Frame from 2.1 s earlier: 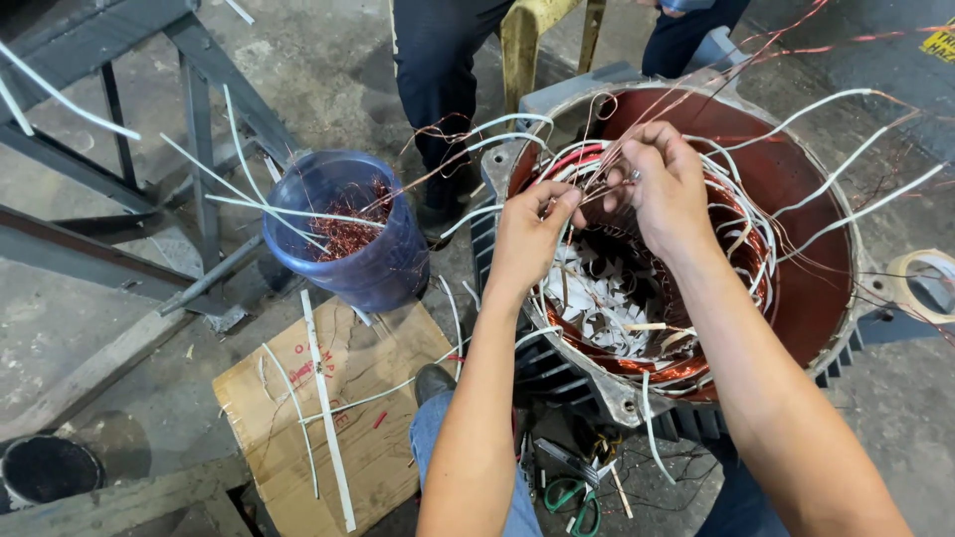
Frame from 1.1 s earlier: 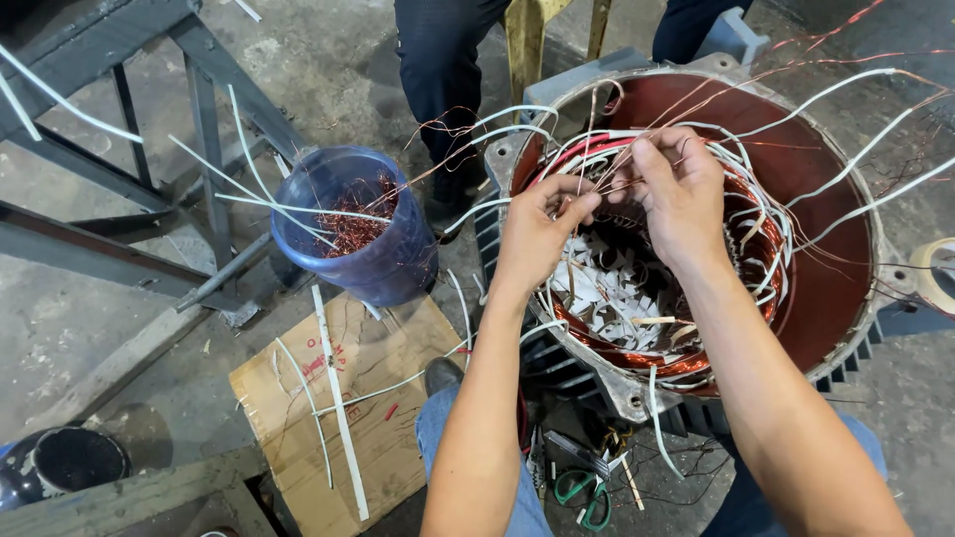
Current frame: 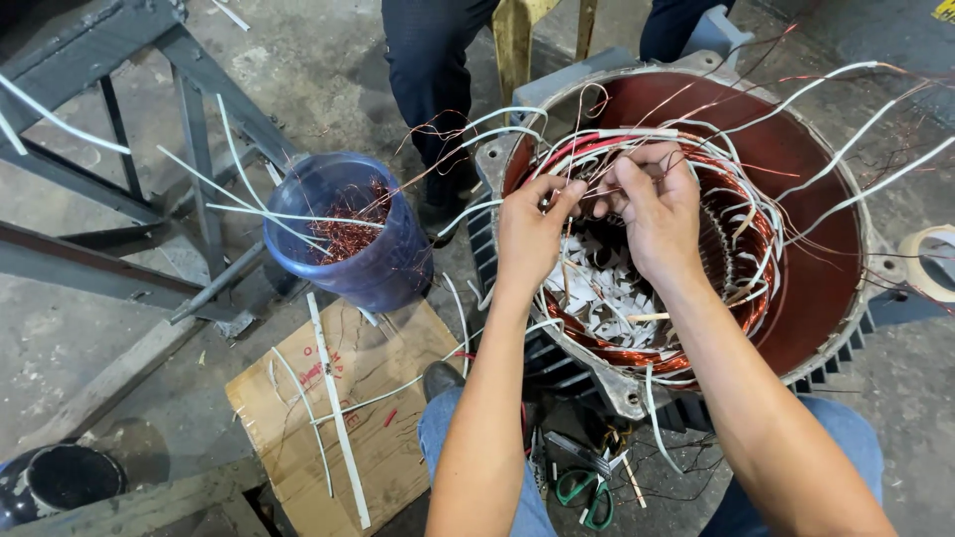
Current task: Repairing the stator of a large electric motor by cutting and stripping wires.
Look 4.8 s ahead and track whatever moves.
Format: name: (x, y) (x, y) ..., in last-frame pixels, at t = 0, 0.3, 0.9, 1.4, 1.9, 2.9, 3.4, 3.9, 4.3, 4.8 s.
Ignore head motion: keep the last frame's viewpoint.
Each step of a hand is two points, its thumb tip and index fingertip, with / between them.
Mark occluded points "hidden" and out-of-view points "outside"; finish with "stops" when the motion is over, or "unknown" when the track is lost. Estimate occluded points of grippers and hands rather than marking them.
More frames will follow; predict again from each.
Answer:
bunch of copper lead wires with white sleeves: (591, 182) (598, 189) (612, 191) (609, 190) (609, 185) (599, 196) (598, 188) (629, 207) (622, 213) (614, 216)
left hand: (582, 190)/(582, 196) (590, 197)/(587, 170) (591, 198)/(597, 192) (589, 195)/(595, 189) (591, 199)/(598, 196) (589, 208)/(588, 210) (587, 187)/(589, 199) (601, 201)/(601, 215) (593, 201)/(601, 218) (597, 234)/(607, 236)
right hand: (625, 159)/(626, 156) (631, 162)/(629, 153) (718, 126)/(740, 93) (710, 132)/(732, 115) (690, 118)/(698, 105) (620, 191)/(617, 182) (651, 158)/(636, 169) (868, 94)/(792, 149) (909, 140)/(809, 195) (855, 119)/(805, 158)

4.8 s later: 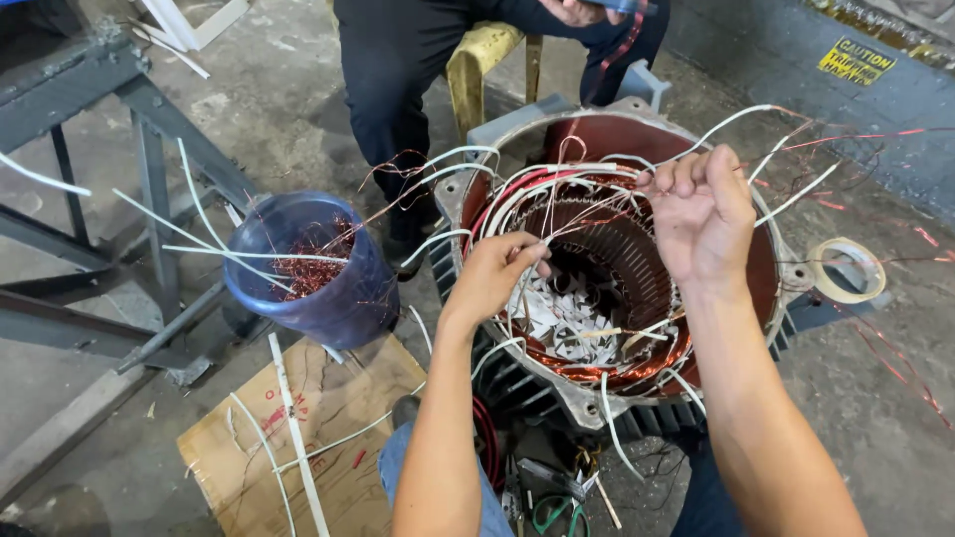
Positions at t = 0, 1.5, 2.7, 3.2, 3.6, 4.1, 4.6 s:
bunch of copper lead wires with white sleeves: (555, 234) (544, 236) (511, 246) (525, 228) (527, 221) (524, 230) (519, 227)
left hand: (542, 252)/(552, 253) (536, 243)/(545, 248) (511, 225)/(533, 202) (525, 145)/(519, 148) (494, 208)/(492, 207) (516, 251)/(523, 239) (508, 237)/(521, 235)
right hand: (738, 143)/(705, 177) (559, 213)/(557, 210) (511, 262)/(521, 263) (532, 247)/(533, 250) (535, 230)/(536, 233) (533, 209)/(535, 214) (529, 216)/(530, 215)

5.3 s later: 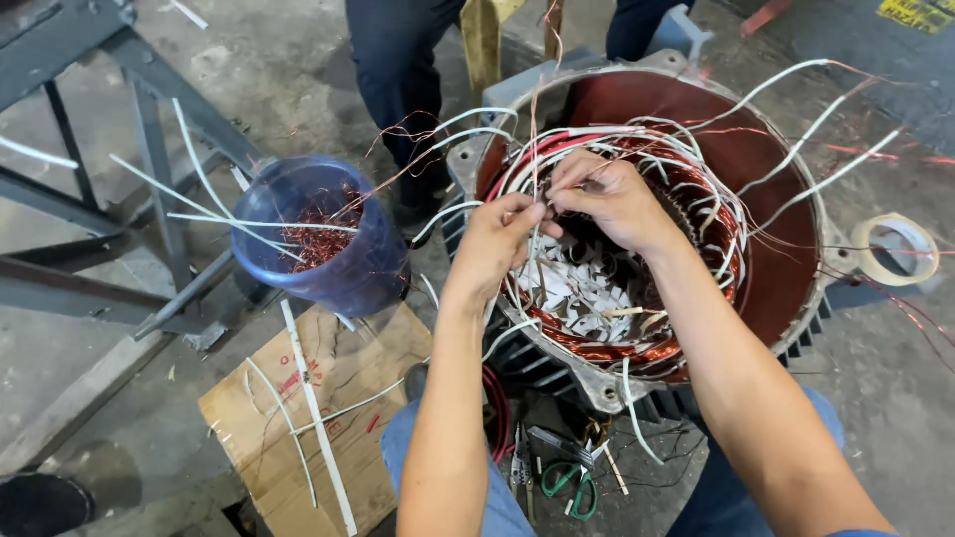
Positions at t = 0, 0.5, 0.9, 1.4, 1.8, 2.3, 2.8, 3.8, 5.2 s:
bunch of copper lead wires with white sleeves: (540, 198) (547, 188) (542, 186) (519, 190) (486, 187) (481, 184) (501, 189) (498, 192) (492, 192)
left hand: (541, 204)/(547, 206) (535, 200)/(543, 207) (534, 198)/(542, 205) (512, 198)/(522, 205) (491, 192)/(502, 196) (482, 187)/(494, 195) (492, 189)/(502, 196) (486, 197)/(484, 204) (482, 191)/(488, 205)
right hand: (550, 199)/(553, 196) (575, 145)/(563, 155) (570, 166)/(563, 154) (581, 212)/(574, 178) (724, 218)/(712, 222) (678, 177)/(656, 178) (534, 147)/(532, 145) (508, 188)/(509, 187) (498, 193)/(494, 191)

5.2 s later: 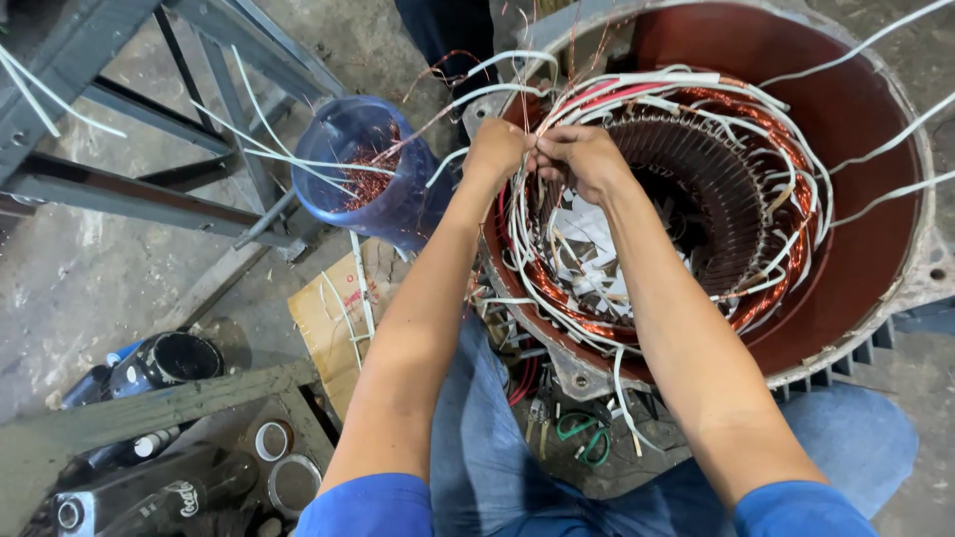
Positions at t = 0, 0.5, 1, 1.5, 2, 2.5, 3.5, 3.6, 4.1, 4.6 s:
bunch of copper lead wires with white sleeves: (533, 137) (512, 125) (504, 125) (500, 119) (489, 127) (487, 128) (521, 129) (523, 128) (530, 130) (530, 134)
left hand: (523, 134)/(530, 152) (513, 134)/(499, 147) (486, 138)/(490, 149) (478, 147)/(483, 147) (476, 147)/(482, 158) (478, 142)/(479, 159) (525, 137)/(532, 147) stops
right hand: (537, 141)/(533, 137) (616, 291)/(605, 289) (575, 338)/(586, 352) (624, 249)/(614, 254) (608, 49)/(612, 45) (561, 68)/(579, 68) (526, 123)/(526, 127) (526, 122)/(525, 125) (531, 125)/(529, 124) (532, 126)/(533, 129)

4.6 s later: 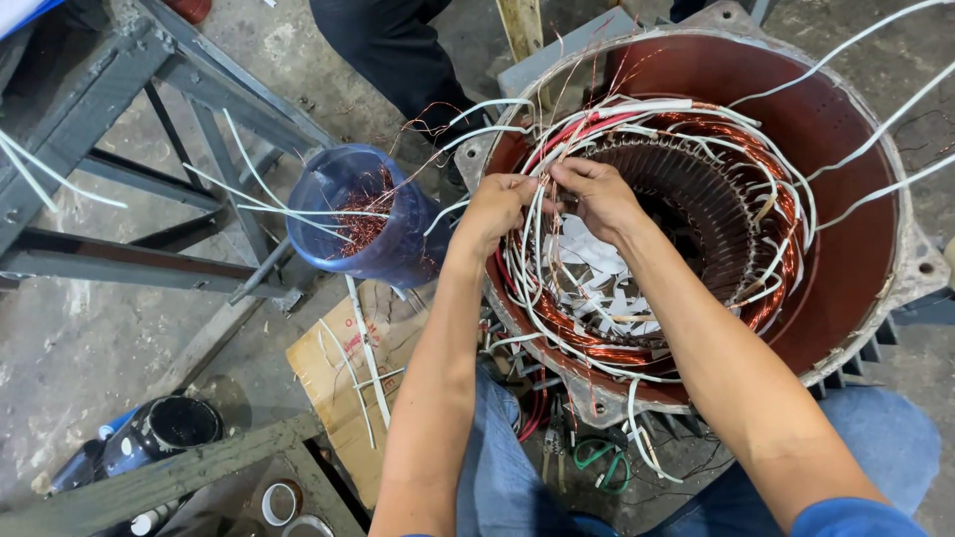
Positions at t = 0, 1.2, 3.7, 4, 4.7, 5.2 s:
bunch of copper lead wires with white sleeves: (545, 175) (544, 158) (490, 169) (492, 167) (500, 174) (498, 183)
left hand: (539, 182)/(545, 184) (545, 173)/(558, 177) (483, 175)/(495, 173) (492, 178)/(502, 182) (500, 184)/(504, 188) (489, 182)/(508, 189)
right hand: (547, 167)/(548, 170) (610, 198)/(608, 181) unknown

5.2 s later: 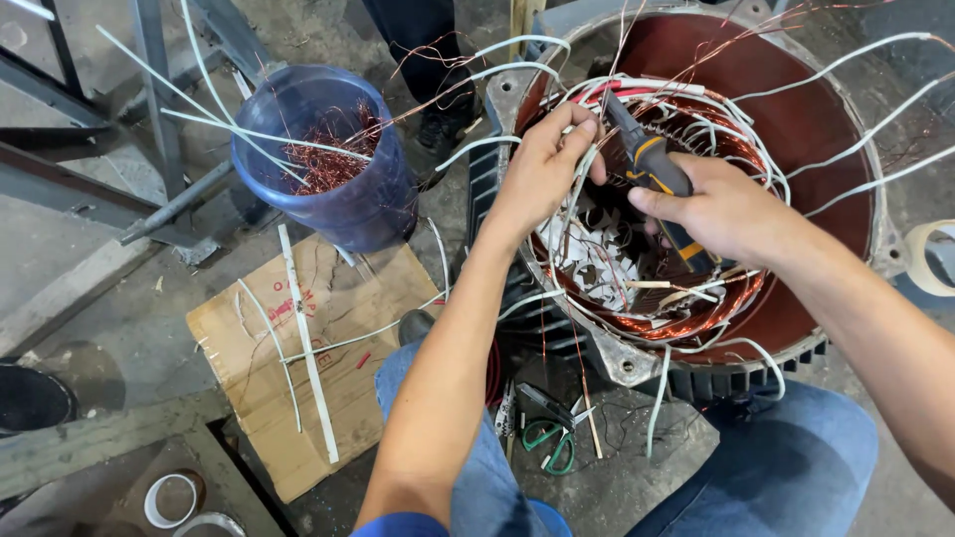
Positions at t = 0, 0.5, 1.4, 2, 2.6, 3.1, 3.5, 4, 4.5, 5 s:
bunch of copper lead wires with white sleeves: (595, 131) (601, 145) (600, 148) (604, 147) (598, 149) (599, 149) stops
black and orange cutting pliers: (648, 160) (658, 158) (661, 157) (669, 160) (657, 163) (649, 163) (660, 162) stops
left hand: (589, 127)/(601, 140) (595, 154)/(604, 145) (593, 169)/(601, 141) (596, 152)/(607, 157) (587, 157)/(604, 143) (593, 158)/(605, 144) (598, 161)/(610, 139) stops
right hand: (643, 199)/(650, 212) (654, 203)/(681, 215) (654, 199)/(674, 209) (658, 203)/(675, 216) (645, 200)/(652, 201) (646, 200)/(656, 211) (656, 197)/(672, 217) (651, 200)/(661, 214) (661, 200)/(672, 214) (661, 198)/(676, 210)

